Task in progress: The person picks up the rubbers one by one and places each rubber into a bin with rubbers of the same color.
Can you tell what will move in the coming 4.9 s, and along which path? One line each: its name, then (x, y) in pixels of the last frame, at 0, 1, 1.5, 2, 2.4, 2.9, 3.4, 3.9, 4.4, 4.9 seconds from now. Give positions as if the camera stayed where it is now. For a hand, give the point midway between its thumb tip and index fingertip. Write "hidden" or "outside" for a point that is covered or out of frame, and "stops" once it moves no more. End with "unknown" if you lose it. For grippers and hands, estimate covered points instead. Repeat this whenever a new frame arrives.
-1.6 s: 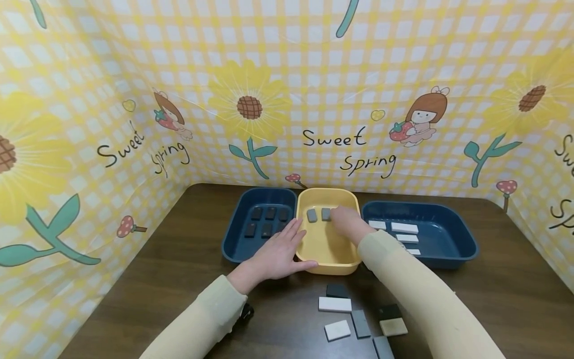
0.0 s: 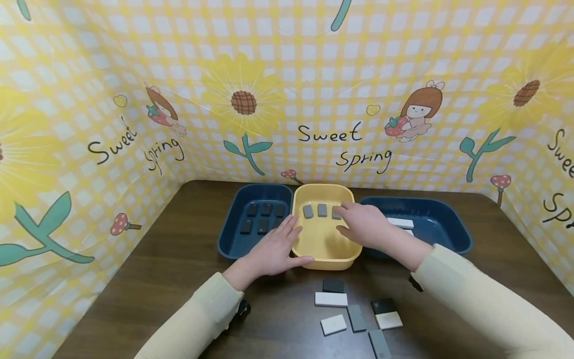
black rubber: (333, 285) hidden hidden hidden (332, 284) (328, 277) (317, 264) (303, 246) (291, 241) (258, 238)
right hand: (325, 223) (320, 288) (319, 288) (324, 291) (326, 286) (319, 284) (305, 266) (291, 246) (278, 239) (246, 236)

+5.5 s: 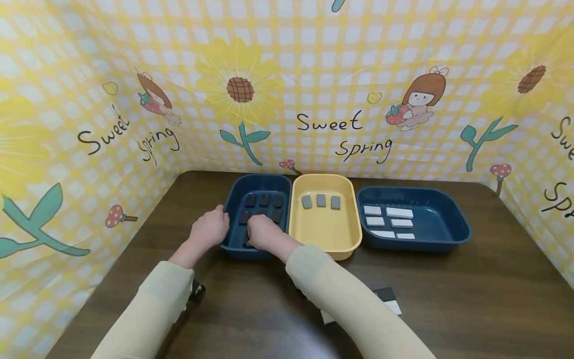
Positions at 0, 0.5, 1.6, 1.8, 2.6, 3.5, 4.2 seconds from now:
right hand: (239, 241) (236, 239) (251, 232) (254, 229) (314, 240) (315, 293) (313, 293)

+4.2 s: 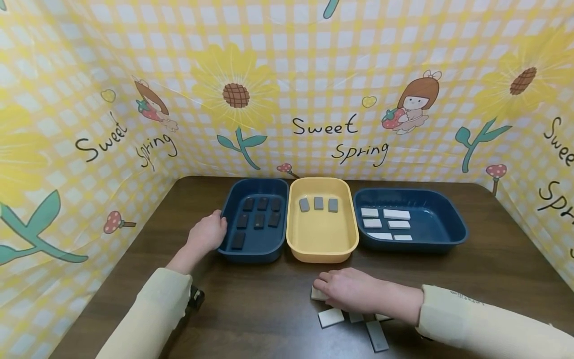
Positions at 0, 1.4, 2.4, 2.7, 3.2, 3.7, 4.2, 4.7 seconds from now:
long white rubber: (320, 294) (384, 254) (424, 218) (431, 221) (428, 233) (427, 238) stops
left hand: (214, 215) (281, 211) (352, 239) stops
right hand: (311, 296) (367, 255) (411, 219) (417, 222) (414, 234) (414, 238) (415, 238) (411, 233)

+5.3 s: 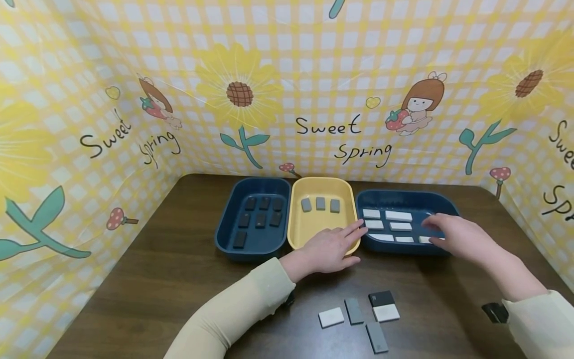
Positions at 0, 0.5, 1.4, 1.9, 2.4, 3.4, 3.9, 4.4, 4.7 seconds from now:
black rubber: (381, 298) (381, 298) (379, 296) (378, 299) (379, 298) (381, 300) (386, 292) (387, 277) (374, 265)
left hand: (353, 242) (350, 240) (350, 241) (350, 241) (350, 241) (350, 241) (349, 241) (292, 227) (240, 207)
right hand: (412, 234) (405, 248) (363, 296) (363, 301) (363, 302) (368, 302) (375, 294) (375, 278) (362, 266)

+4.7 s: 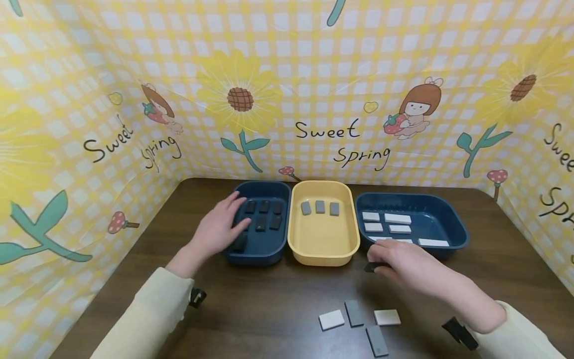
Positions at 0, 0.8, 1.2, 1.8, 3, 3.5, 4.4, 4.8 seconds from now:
black rubber: (373, 266) (324, 243) (294, 236) (263, 231) (255, 245) stops
left hand: (241, 210) (218, 213) stops
right hand: (362, 268) (313, 245) (285, 237) (251, 231) (248, 243) (248, 242) (267, 231) (285, 236)

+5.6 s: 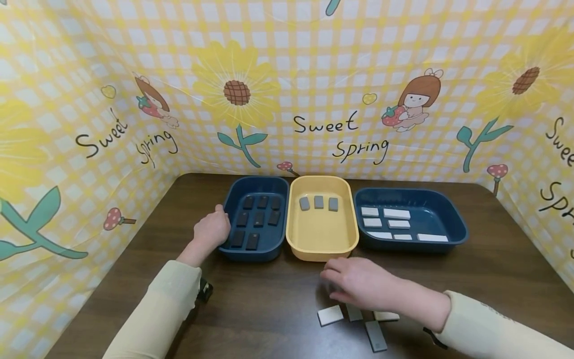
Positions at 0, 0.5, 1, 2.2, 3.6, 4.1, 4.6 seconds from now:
short white rubber: (330, 315) (326, 317) (324, 318) (370, 258) (417, 217) (418, 221) (419, 222)
left hand: (215, 211) (215, 212) (215, 212) (227, 205) (352, 236) unknown
right hand: (315, 285) (308, 312) (312, 316) (354, 260) (403, 218) (405, 221) (407, 222)

